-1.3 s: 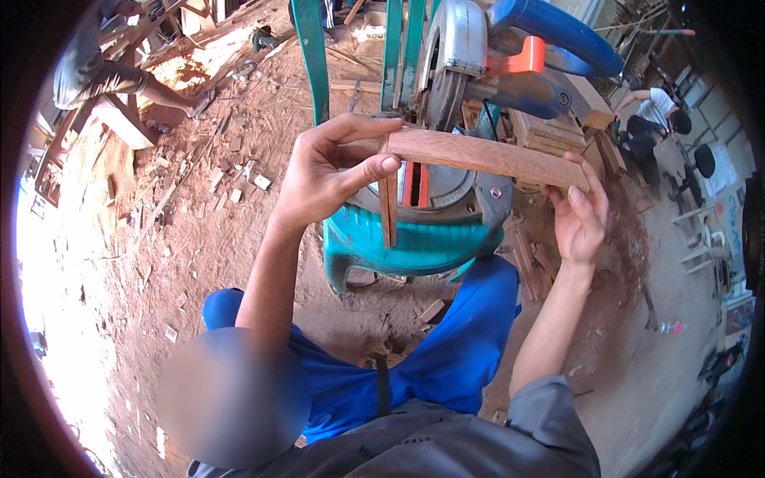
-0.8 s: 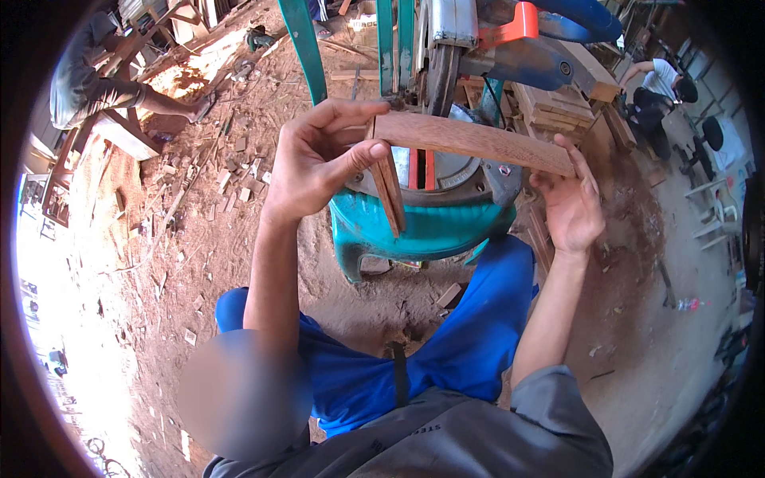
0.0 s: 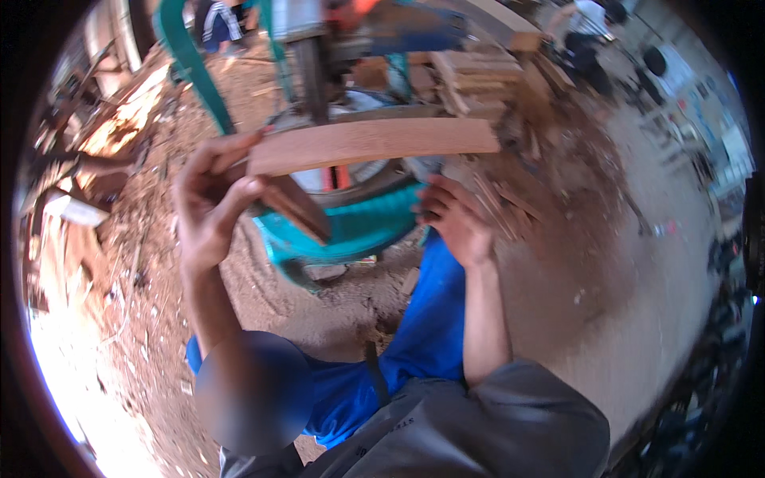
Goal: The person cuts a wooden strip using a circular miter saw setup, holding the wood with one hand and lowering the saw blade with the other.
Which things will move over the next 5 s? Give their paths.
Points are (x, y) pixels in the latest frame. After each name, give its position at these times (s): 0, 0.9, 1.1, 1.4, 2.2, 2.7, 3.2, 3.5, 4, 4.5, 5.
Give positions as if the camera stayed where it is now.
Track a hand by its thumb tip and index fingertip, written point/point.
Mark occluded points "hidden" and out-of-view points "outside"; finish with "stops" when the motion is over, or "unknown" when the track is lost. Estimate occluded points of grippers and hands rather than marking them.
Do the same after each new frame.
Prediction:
pair of reddish-brown wooden strips: (365, 143) (313, 211) (320, 231) (324, 273) (302, 300) (315, 303) (323, 300) (315, 304) (319, 290) (373, 299) (369, 298)
left hand: (257, 180)/(250, 137) (243, 207)/(230, 146) (246, 223)/(230, 152) (308, 274)/(292, 200) (276, 287)/(287, 260) (282, 296)/(298, 267) (321, 276)/(314, 279) (306, 276)/(300, 279) (311, 276)/(304, 278) (386, 305)/(374, 282) (399, 301)/(384, 285)
right hand: (460, 204)/(432, 176) (383, 395)/(368, 365) (362, 301)/(398, 224) (333, 334)/(334, 279) (326, 355)/(326, 320) (337, 341)/(336, 308) (346, 336)/(341, 309) (344, 342)/(336, 319) (341, 327)/(329, 292) (342, 314)/(335, 296) (343, 316)/(336, 293)

